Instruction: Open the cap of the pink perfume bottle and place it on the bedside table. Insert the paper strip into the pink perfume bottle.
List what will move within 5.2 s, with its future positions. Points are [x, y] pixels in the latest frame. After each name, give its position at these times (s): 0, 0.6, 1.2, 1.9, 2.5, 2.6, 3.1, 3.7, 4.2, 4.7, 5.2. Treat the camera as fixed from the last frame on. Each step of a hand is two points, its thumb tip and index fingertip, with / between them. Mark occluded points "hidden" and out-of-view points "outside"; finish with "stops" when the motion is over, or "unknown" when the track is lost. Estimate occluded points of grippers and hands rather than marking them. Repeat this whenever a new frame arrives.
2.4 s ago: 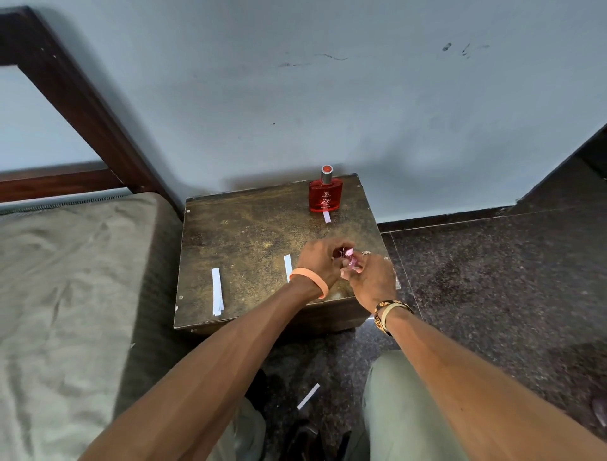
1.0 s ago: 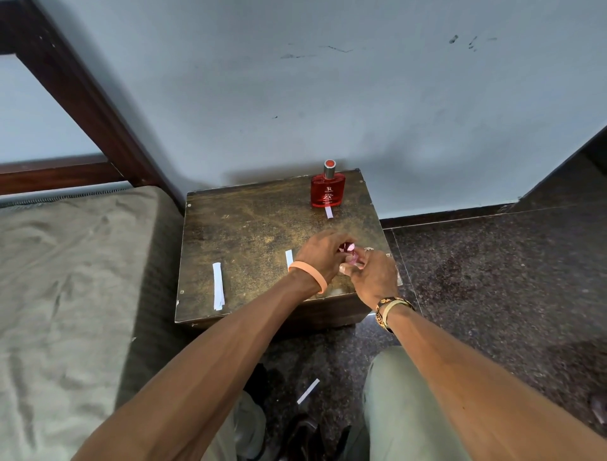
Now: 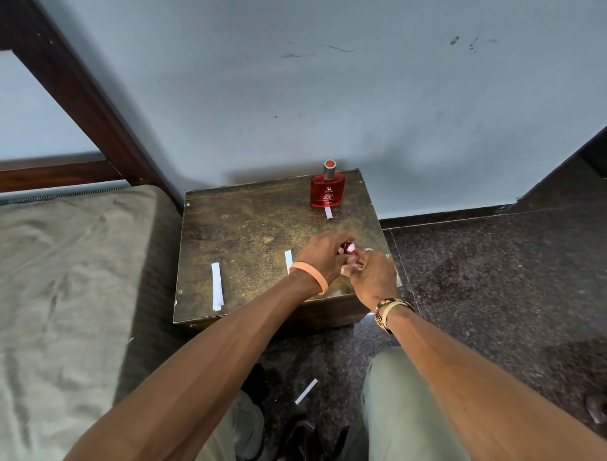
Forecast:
pink perfume cap: [349, 248] [349, 247] [349, 243] [334, 224] [202, 206] [197, 214] [199, 242] [202, 252] stops
left hand: [352, 255]/[352, 236] [351, 254]/[349, 237] [347, 252]/[353, 235] [337, 238]/[331, 219] [203, 218]/[203, 202] [196, 227]/[197, 210] [197, 246]/[197, 234] [194, 255]/[190, 236] [248, 243]/[257, 233] [300, 259]/[290, 250] [292, 260]/[292, 255]
right hand: [342, 265]/[345, 259] [342, 268]/[344, 261] [342, 265]/[347, 246] [339, 234]/[336, 215] [203, 222]/[191, 202] [200, 230]/[186, 211] [205, 256]/[194, 239] [217, 255]/[212, 234] [297, 244]/[285, 231] [308, 267]/[299, 250] [309, 266]/[299, 249]

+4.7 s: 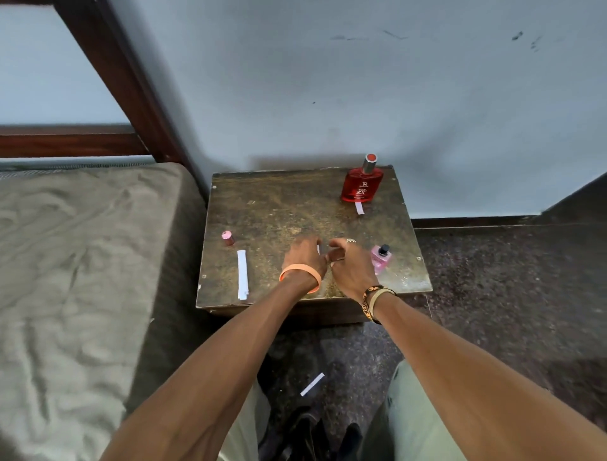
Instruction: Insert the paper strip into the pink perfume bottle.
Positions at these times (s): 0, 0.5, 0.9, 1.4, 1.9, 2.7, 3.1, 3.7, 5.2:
white paper strip: [319, 250] [319, 250] [319, 250] [318, 265] [325, 262] [403, 281] [430, 269] [382, 267] [351, 242]
left hand: [330, 254]/[319, 243] [320, 254]/[321, 249] [319, 252]/[312, 243] [317, 245]/[315, 247] [327, 235]/[322, 233] [406, 224]/[396, 234] [426, 184]/[424, 182] [412, 186]/[403, 201] [342, 257]/[364, 200]
right hand: [339, 263]/[330, 245] [340, 262]/[330, 243] [338, 259]/[326, 240] [320, 246]/[322, 237] [321, 249]/[327, 231] [393, 284]/[403, 230] [421, 312]/[426, 236] [449, 245]/[439, 225] [381, 266]/[394, 223]

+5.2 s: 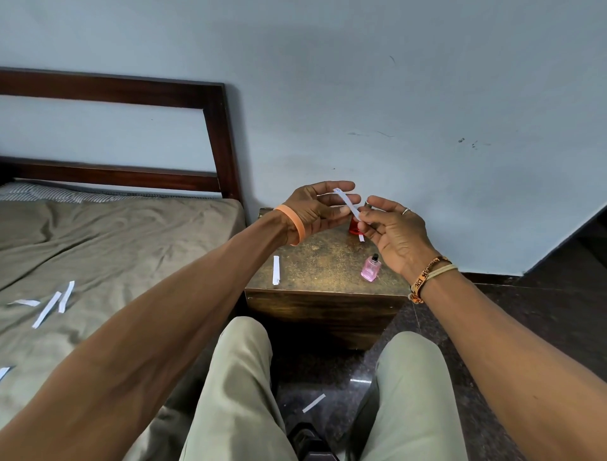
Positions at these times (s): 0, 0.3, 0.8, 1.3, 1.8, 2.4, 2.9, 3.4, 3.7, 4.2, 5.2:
pink perfume bottle: [371, 269] [371, 269] [371, 269] [371, 269] [371, 269] [370, 241] [379, 210] [392, 214] [385, 216] [395, 221] [377, 228]
white paper strip: [348, 203] [350, 211] [341, 225] [334, 251] [357, 268] [350, 248] [343, 205] [342, 181] [345, 184] [348, 188] [344, 196]
left hand: [344, 215]/[354, 191] [348, 212]/[347, 199] [340, 207]/[338, 220] [334, 243]/[332, 242] [360, 262]/[357, 261] [353, 239]/[354, 240] [342, 189]/[341, 191] [340, 163]/[340, 165] [345, 165]/[344, 168] [349, 172]/[347, 174] [346, 181]/[343, 182]
right hand: [360, 216]/[367, 202] [354, 212]/[346, 219] [342, 231]/[335, 236] [365, 240]/[366, 234] [357, 277]/[368, 262] [363, 234]/[366, 232] [374, 197]/[381, 168] [382, 213]/[370, 168] [369, 216]/[371, 171] [389, 213]/[372, 176] [369, 220]/[358, 186]

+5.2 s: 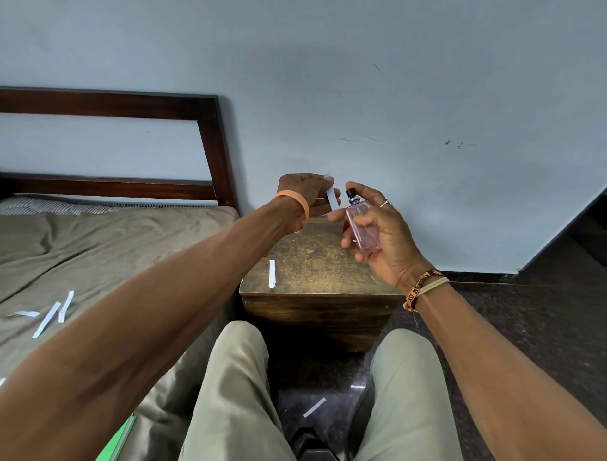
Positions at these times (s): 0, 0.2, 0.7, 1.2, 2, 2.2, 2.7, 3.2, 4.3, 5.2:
pink perfume bottle: [363, 226] [362, 226] [355, 219] [349, 219] [342, 217] [344, 228] [343, 234] [353, 242] [371, 268] [370, 271]
white paper strip: [332, 197] [331, 196] [333, 200] [332, 202] [330, 206] [330, 207] [324, 202] [340, 250] [357, 271] [261, 247]
left hand: [333, 183]/[330, 184] [332, 183]/[329, 184] [331, 184]/[330, 183] [331, 186]/[328, 185] [329, 191]/[326, 191] [328, 193]/[326, 192] [322, 189]/[320, 190] [342, 236]/[340, 235] [362, 262]/[361, 262] [259, 238]/[259, 237]
right hand: [354, 218]/[343, 186] [353, 219]/[345, 187] [346, 221]/[345, 186] [343, 222]/[340, 191] [338, 218]/[335, 195] [340, 229]/[337, 199] [336, 236]/[333, 202] [346, 240]/[347, 234] [363, 265]/[369, 258] [283, 244]/[281, 235]

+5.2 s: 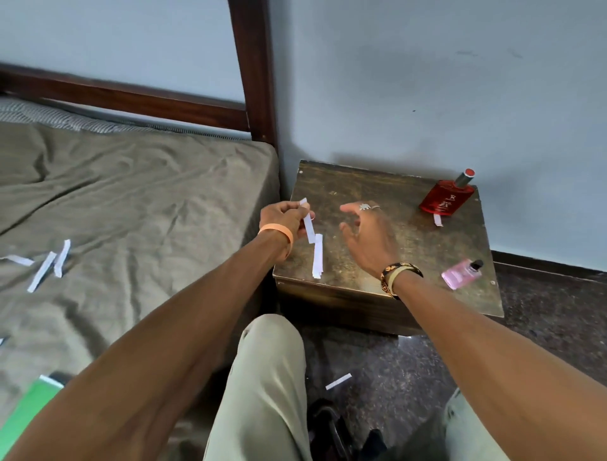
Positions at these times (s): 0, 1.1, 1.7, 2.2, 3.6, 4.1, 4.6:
pink perfume cap: hidden [320, 215] [469, 221] [499, 255] [480, 266] stops
white paper strip: [308, 222] [307, 225] [461, 232] [488, 266] [465, 281] [459, 283] [459, 283]
left hand: [308, 208]/[308, 208] [306, 213]/[307, 213] [467, 214]/[468, 216] [497, 252]/[497, 252] [472, 265]/[474, 268] stops
right hand: [343, 224]/[340, 209] [325, 223]/[316, 211] [470, 229]/[465, 210] [498, 265]/[491, 243] [474, 268]/[473, 259] stops

